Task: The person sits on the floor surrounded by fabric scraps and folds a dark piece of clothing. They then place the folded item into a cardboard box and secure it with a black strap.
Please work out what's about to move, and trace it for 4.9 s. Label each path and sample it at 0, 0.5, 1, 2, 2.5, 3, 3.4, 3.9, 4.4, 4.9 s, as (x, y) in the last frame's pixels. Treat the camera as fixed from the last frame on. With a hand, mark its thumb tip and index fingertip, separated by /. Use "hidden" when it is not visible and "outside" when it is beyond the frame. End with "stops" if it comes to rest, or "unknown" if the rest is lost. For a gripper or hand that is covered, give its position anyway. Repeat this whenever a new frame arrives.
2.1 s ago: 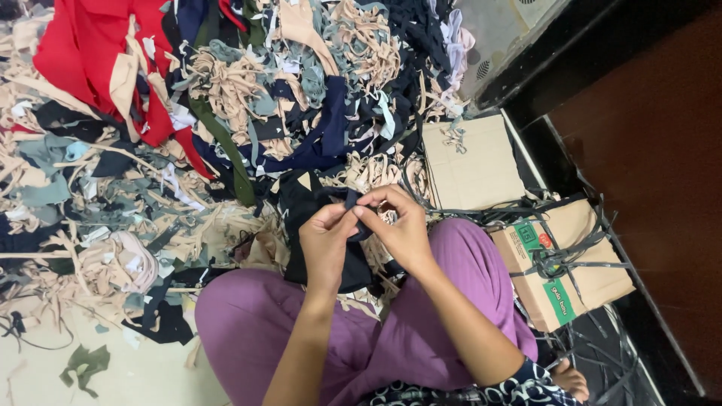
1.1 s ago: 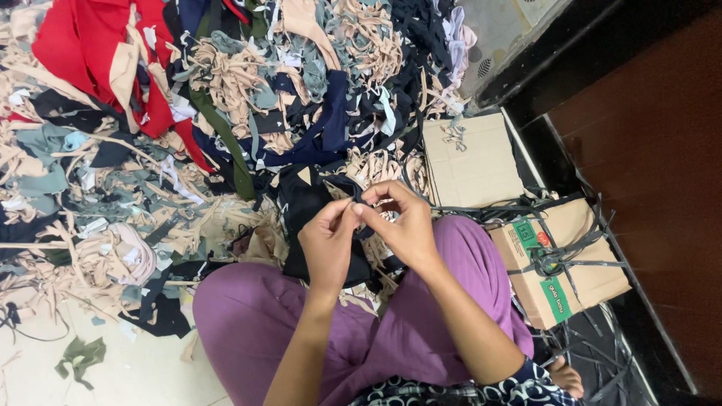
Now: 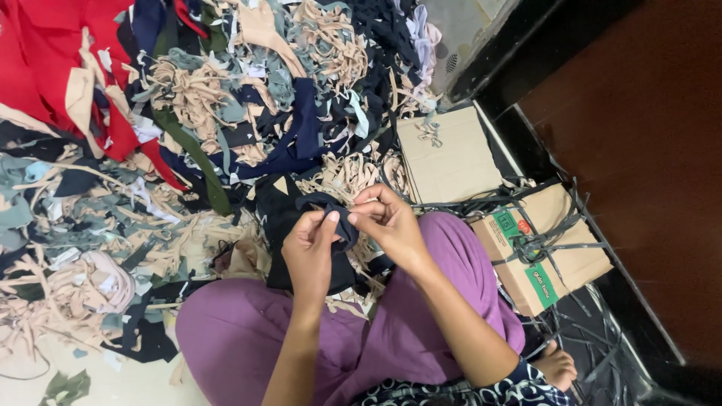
navy fabric piece: (336, 215) (340, 219) (365, 263) (331, 236) (333, 234) (336, 234) (328, 236) (328, 236) (333, 241) (343, 247)
left hand: (337, 214)/(336, 216) (320, 221)/(326, 222) (313, 347)/(309, 338) (307, 184)/(295, 179) (309, 176)/(311, 171) (327, 205)/(316, 182) (325, 215)/(313, 188) (314, 232)/(298, 213) (350, 322)/(344, 325) (369, 312)/(355, 313)
right hand: (350, 220)/(357, 202) (366, 210)/(362, 199) (399, 211)/(391, 205) (340, 256)/(339, 245) (352, 259)/(355, 254) (346, 213)/(345, 206) (328, 213)/(321, 189) (348, 219)/(345, 198) (349, 307)/(355, 308) (357, 295)/(357, 287)

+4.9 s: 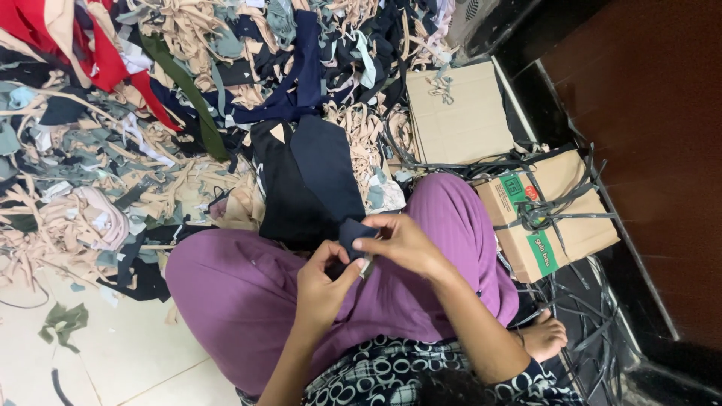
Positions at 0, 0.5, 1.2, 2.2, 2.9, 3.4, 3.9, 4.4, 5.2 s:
navy fabric piece: (335, 189) (345, 194) (366, 210) (363, 143) (358, 144) (352, 154) stops
left hand: (360, 264)/(346, 265) (357, 250)/(339, 221) (381, 262)/(369, 246) (345, 149)/(332, 128) (333, 124)/(332, 117) (337, 119)/(334, 97) (362, 141)/(355, 108) (363, 143)/(353, 108) (372, 150)/(366, 117)
right hand: (349, 245)/(350, 237) (377, 204)/(374, 202) (385, 191)/(385, 191) (354, 107)/(345, 97) (346, 103)/(344, 100) (371, 95)/(370, 87) (363, 133)/(359, 126) (357, 132)/(366, 128) (388, 155)/(389, 146)

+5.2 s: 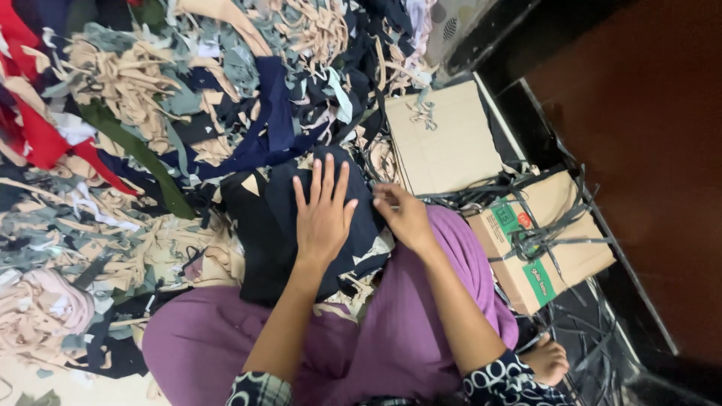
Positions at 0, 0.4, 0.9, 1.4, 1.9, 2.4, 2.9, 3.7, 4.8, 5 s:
left hand: (357, 199)/(347, 164) (358, 223)/(355, 190) (355, 285)/(358, 244) (348, 301)/(351, 263) (345, 284)/(345, 270) (350, 272)/(340, 274) (349, 272)/(341, 277) (352, 253)/(349, 251) (300, 207)/(289, 189) (293, 186)/(288, 178)
right hand: (374, 200)/(374, 189) (375, 226)/(380, 216) (384, 274)/(381, 257) (358, 302)/(369, 287) (363, 275)/(360, 273) (356, 296)/(364, 283) (367, 270)/(370, 263) (367, 265)/(368, 265) (325, 170)/(315, 154) (309, 168)/(306, 163)

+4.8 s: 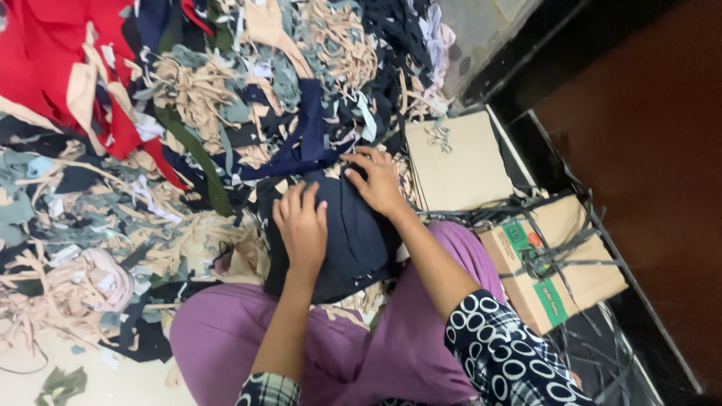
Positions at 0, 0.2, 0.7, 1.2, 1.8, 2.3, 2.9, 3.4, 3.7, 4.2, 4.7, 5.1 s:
plain cardboard sheet: (458, 161) (458, 161) (458, 161) (458, 161) (458, 161) (466, 155) (533, 104) (339, 192) (330, 226) stops
black plastic strap: hidden hidden hidden hidden hidden hidden hidden hidden hidden hidden (400, 194) (381, 185)
left hand: (324, 203)/(316, 186) (318, 187)/(314, 181) (329, 215)/(317, 188) (328, 217)/(318, 189) (418, 184)/(415, 160) (421, 190)/(414, 176) (450, 169)/(432, 165) (297, 234)/(287, 220) (300, 269)/(273, 249) (332, 226)/(321, 198) (356, 228)/(358, 198) (372, 235)/(364, 202)
right hand: (349, 171)/(341, 157) (335, 169)/(333, 165) (333, 211)/(324, 184) (331, 212)/(324, 185) (466, 161)/(482, 140) (494, 163)/(513, 158) (562, 132)/(578, 119) (394, 193)/(404, 169) (376, 224)/(385, 196) (333, 218)/(327, 191) (407, 210)/(398, 198) (387, 200)/(383, 194)

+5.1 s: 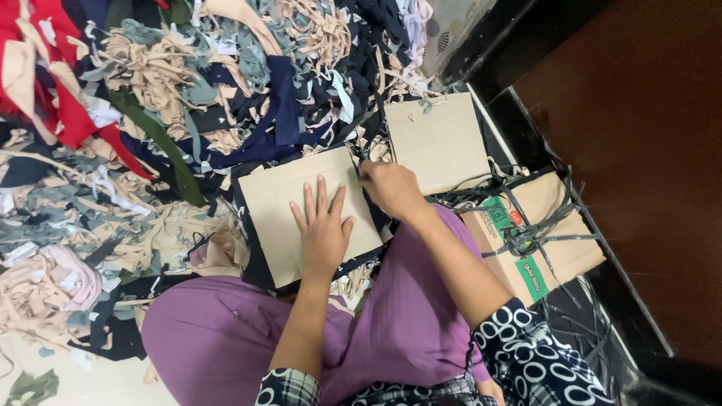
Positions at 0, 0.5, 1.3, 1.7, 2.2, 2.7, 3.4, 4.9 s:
stack of dark fabric pieces: (254, 248) (254, 248) (254, 248) (254, 248) (254, 248) (254, 248) (254, 248) (288, 226)
plain cardboard sheet: (310, 215) (310, 215) (310, 215) (310, 215) (310, 215) (310, 215) (310, 215) (334, 207)
black plastic strap: (361, 169) (388, 195) (397, 176) (351, 197) (318, 211) (313, 209) (307, 189) (347, 165)
left hand: (352, 220)/(343, 186) (353, 220)/(343, 187) (352, 221)/(342, 186) (346, 211)/(343, 187) (340, 206)/(346, 193) (335, 203)/(338, 200) (242, 218)/(239, 217) (265, 195)/(278, 201)
right hand: (367, 184)/(363, 178) (397, 201)/(400, 200) (410, 173)/(413, 174) (328, 215)/(334, 216) (405, 180)/(420, 148) (341, 210)/(332, 193) (323, 199)/(320, 203) (352, 182)/(344, 188)

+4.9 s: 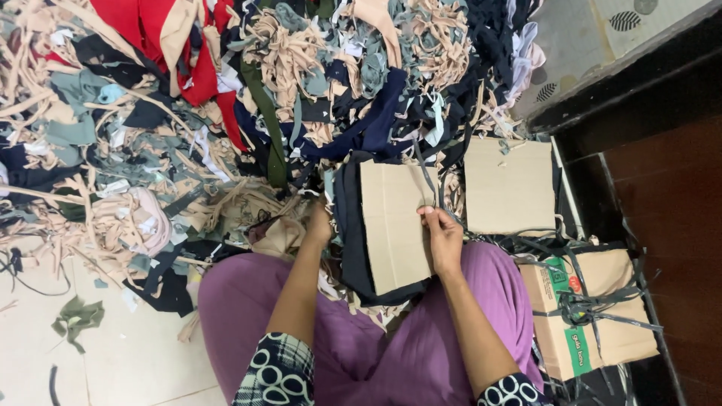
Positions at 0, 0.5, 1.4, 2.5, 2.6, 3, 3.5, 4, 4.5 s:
stack of dark fabric pieces: (354, 231) (353, 231) (336, 234) (375, 227) (373, 224) (356, 226) (339, 231) (339, 225) (333, 227)
plain cardboard sheet: (399, 224) (398, 225) (387, 224) (415, 213) (412, 214) (401, 216) (392, 219) (391, 219) (397, 216)
black plastic strap: (432, 189) (433, 187) (412, 193) (440, 215) (440, 215) (440, 215) (418, 230) (447, 226) (469, 207)
left hand: (328, 192)/(337, 201) (323, 201)/(323, 198) (323, 213)/(326, 214) (359, 210)/(347, 198) (351, 211)/(345, 203) (341, 226)/(330, 208) (348, 203)/(337, 212) (363, 221)/(343, 213) (360, 218)/(343, 220)
right hand: (429, 206)/(418, 210) (430, 204)/(420, 208) (412, 206)/(413, 208) (401, 238)/(425, 213) (401, 236)/(424, 213) (402, 232)/(416, 212) (438, 229)/(430, 201) (451, 208)/(445, 199) (444, 203)/(445, 195)

